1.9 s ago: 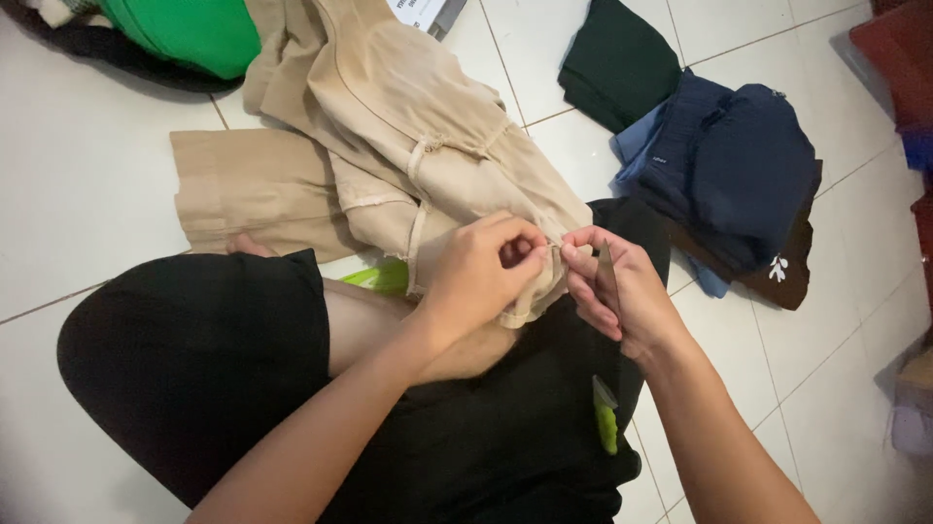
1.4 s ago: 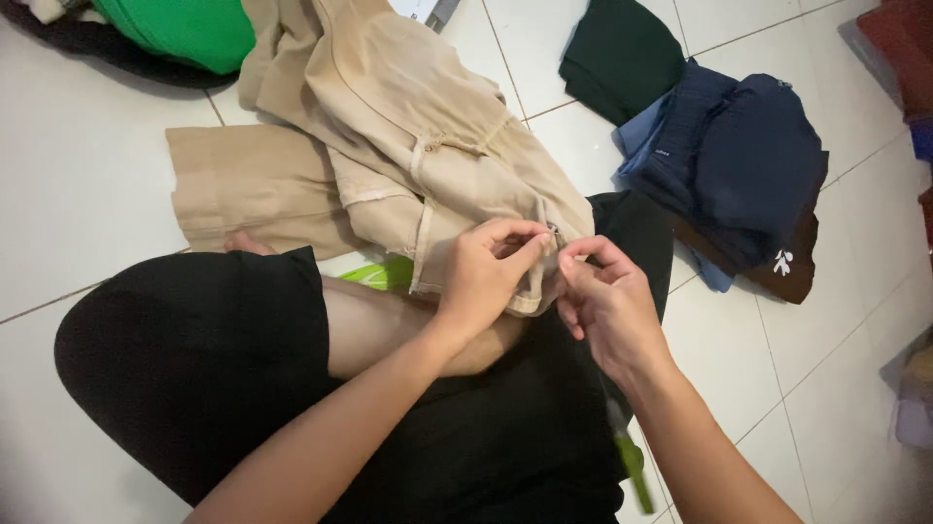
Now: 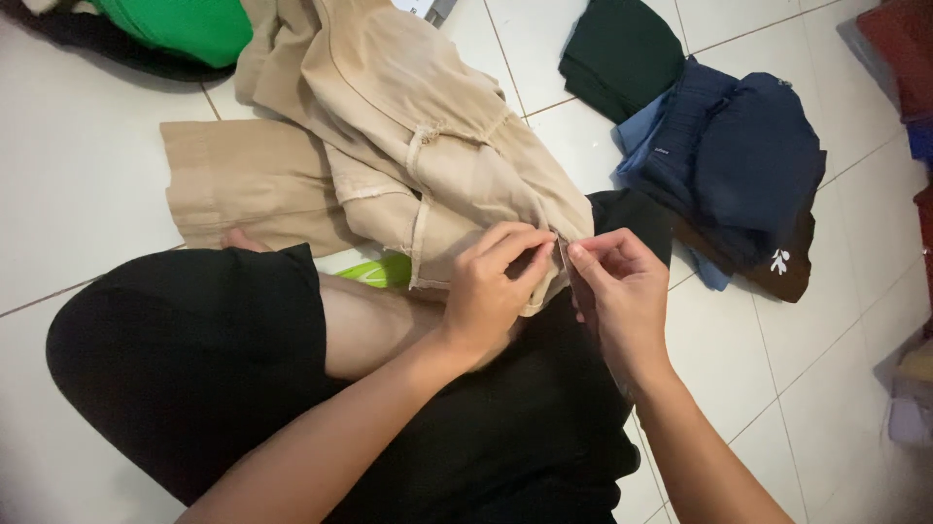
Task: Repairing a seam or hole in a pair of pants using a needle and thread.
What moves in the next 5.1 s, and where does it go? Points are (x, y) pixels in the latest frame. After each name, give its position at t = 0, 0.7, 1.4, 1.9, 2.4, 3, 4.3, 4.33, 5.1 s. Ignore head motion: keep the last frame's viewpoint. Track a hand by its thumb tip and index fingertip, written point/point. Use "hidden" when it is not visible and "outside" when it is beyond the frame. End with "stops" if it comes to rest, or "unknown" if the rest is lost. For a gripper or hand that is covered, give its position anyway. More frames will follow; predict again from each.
beige pants: (404, 146) (402, 144) (395, 149) (392, 147) (389, 149) (394, 147) (402, 149) (402, 149) (405, 167)
knife with lime-green handle: (605, 357) (603, 374) (612, 349) (609, 347) (606, 379) (621, 389) (620, 380) (620, 381) (604, 389)
left hand: (545, 249)/(546, 235) (543, 245)/(543, 232) (538, 243)/(528, 239) (537, 245)/(527, 240) (536, 244)/(533, 235) (538, 249)/(534, 238) (545, 258)/(542, 245) (545, 258)/(542, 245) (546, 271)/(543, 260)
right hand: (574, 246)/(577, 254) (605, 238)/(593, 247) (564, 236)/(562, 245) (562, 236)/(560, 244) (594, 241)/(577, 257) (566, 246)/(556, 262) stops

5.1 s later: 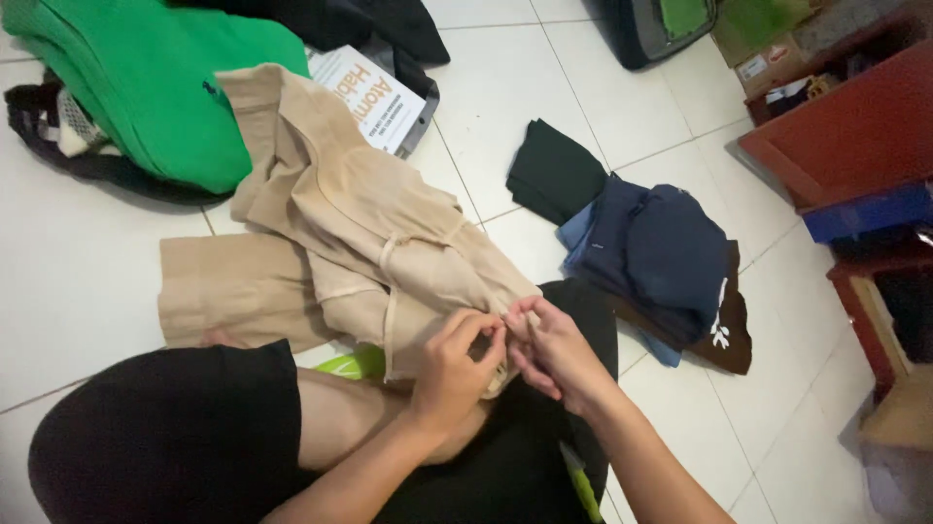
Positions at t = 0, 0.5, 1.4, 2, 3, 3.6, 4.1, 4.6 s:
knife with lime-green handle: (564, 440) (572, 418) (570, 431) (554, 436) (548, 420) (558, 421) (561, 422) (571, 438)
left hand: (501, 332)/(497, 323) (502, 318)/(493, 315) (486, 314)/(481, 308) (486, 308)/(479, 301) (489, 310)/(482, 304) (484, 316)/(486, 319) (486, 315)/(476, 312) (484, 305)/(478, 305)
right hand: (518, 307)/(510, 319) (514, 307)/(511, 319) (512, 312)/(508, 321) (509, 311)/(506, 322) (502, 297)/(502, 312) (500, 306)/(502, 317) (507, 306)/(510, 320) (527, 299)/(511, 309)

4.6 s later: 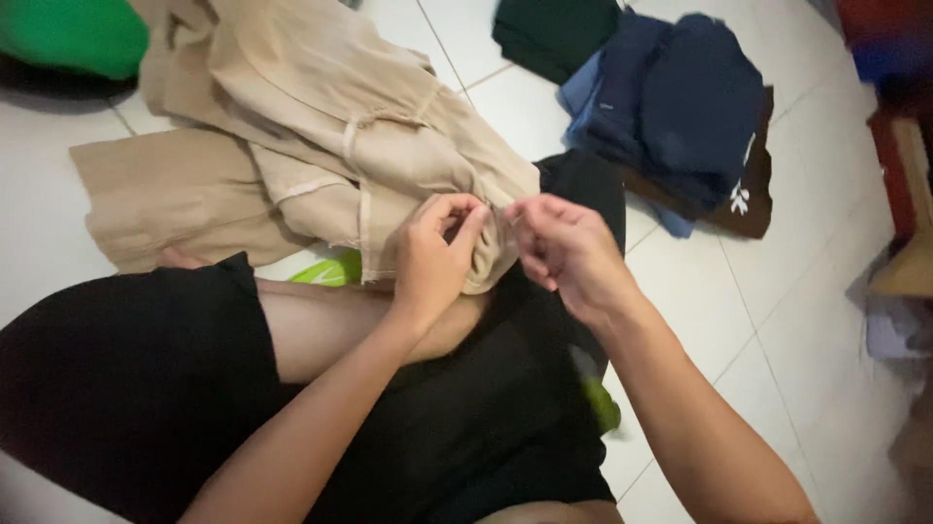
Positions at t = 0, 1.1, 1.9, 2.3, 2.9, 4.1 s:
beige pants: (343, 134) (356, 140) (361, 139) (358, 133) (372, 128) (387, 144)
knife with lime-green handle: (580, 355) (552, 357) (560, 354) (565, 348) (576, 321) (571, 347)
left hand: (481, 212)/(475, 212) (485, 225)/(480, 221) (488, 229)/(485, 230) (439, 187)/(417, 183) (355, 147)/(376, 123) (503, 228)/(491, 212)
right hand: (533, 204)/(513, 216) (509, 224)/(495, 240) (510, 216)/(507, 230) (512, 215)/(508, 226) (571, 171)/(564, 185) (581, 198)/(551, 214)

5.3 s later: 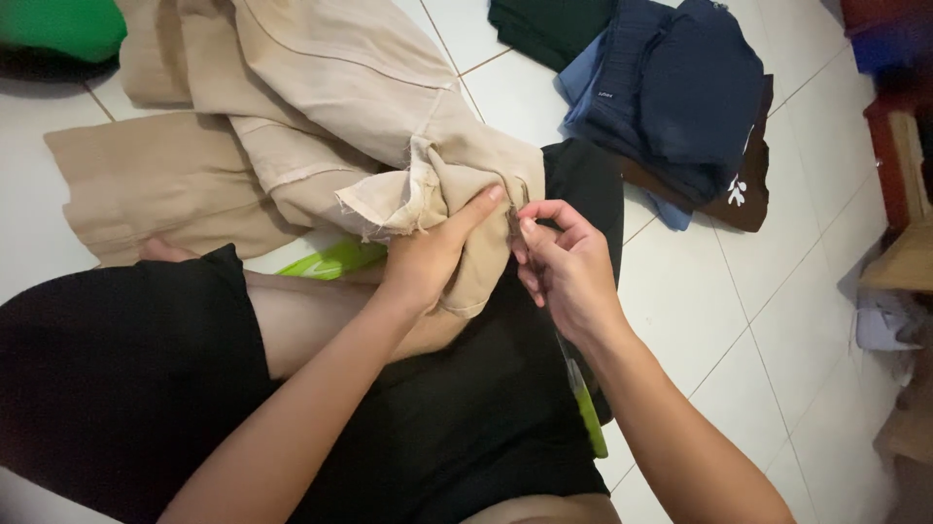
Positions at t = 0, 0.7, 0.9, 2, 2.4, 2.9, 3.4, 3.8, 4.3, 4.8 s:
knife with lime-green handle: (566, 349) (563, 342) (564, 335) (574, 347) (567, 350) (562, 356) (556, 348) (561, 336) (530, 248) (573, 321)
left hand: (494, 194)/(487, 183) (494, 198)/(487, 180) (503, 213)/(492, 196) (495, 198)/(476, 186) (500, 205)/(484, 189) (496, 201)/(472, 190) (499, 201)/(479, 190) (501, 200)/(479, 189) (503, 201)/(477, 185) (498, 200)/(465, 185)
right hand: (526, 221)/(523, 219) (546, 202)/(535, 208) (525, 205)/(523, 207) (527, 213)/(534, 225) (528, 206)/(534, 225) (527, 207)/(535, 225) (531, 205)/(535, 226) (529, 203)/(536, 225) (526, 206)/(535, 221) (560, 189)/(549, 203)

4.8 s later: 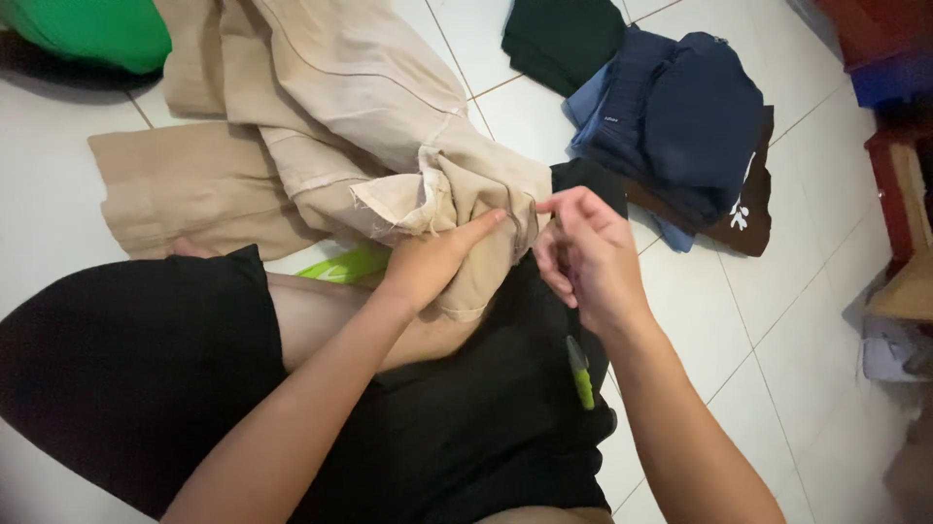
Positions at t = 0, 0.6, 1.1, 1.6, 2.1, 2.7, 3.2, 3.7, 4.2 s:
beige pants: (376, 132) (371, 132) (375, 130) (373, 133) (364, 132) (365, 135) (363, 135) stops
knife with lime-green handle: (571, 332) (572, 325) (570, 326) (568, 360) (557, 359) (552, 357) (543, 345) (539, 335) (540, 335)
left hand: (498, 216)/(468, 203) (500, 220)/(477, 206) (504, 225)/(482, 213) (500, 217)/(484, 218) (495, 210)/(490, 212) (498, 214)/(483, 203) (498, 214)/(488, 202) (490, 202)/(487, 191) (488, 205)/(476, 192)
right hand: (557, 205)/(546, 218) (520, 210)/(518, 222) (543, 205)/(529, 215) (529, 222)/(518, 234) (523, 217)/(515, 230) (524, 218)/(516, 234) (522, 216)/(517, 232) (516, 214)/(518, 228) (512, 216)/(516, 231)

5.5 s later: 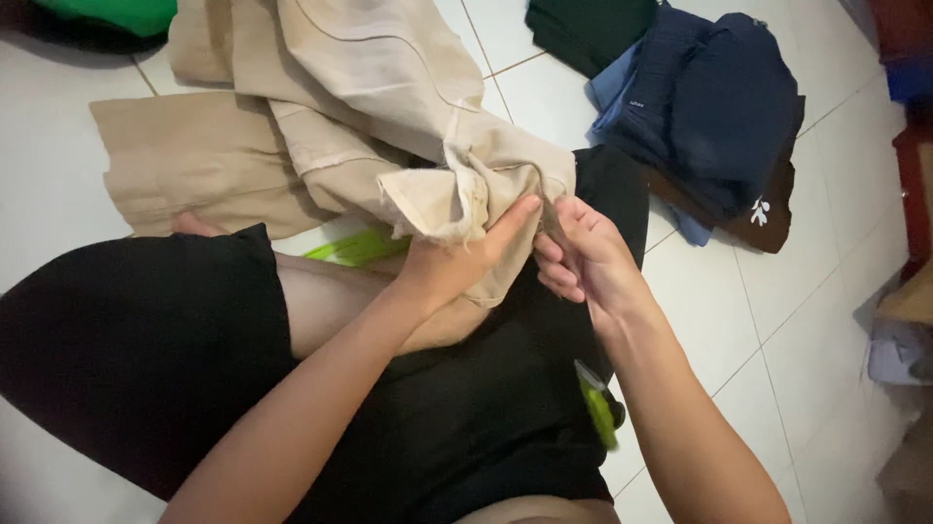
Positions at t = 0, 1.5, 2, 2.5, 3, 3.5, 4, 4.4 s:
knife with lime-green handle: (583, 360) (573, 335) (600, 347) (598, 349) (596, 316) (608, 291) (603, 290) (605, 349)
left hand: (521, 218)/(516, 192) (516, 189)/(515, 180) (523, 192)/(514, 180) (527, 194)/(512, 176) (525, 195)/(518, 178) (515, 215)/(519, 195) (515, 189)/(515, 175) (512, 181)/(512, 167)
right hand: (569, 202)/(561, 224) (562, 186)/(554, 204) (548, 202)/(558, 213) (548, 194)/(561, 208) (555, 185)/(550, 192) (554, 197)/(562, 206) (556, 193)/(558, 202) (550, 218)/(550, 217)

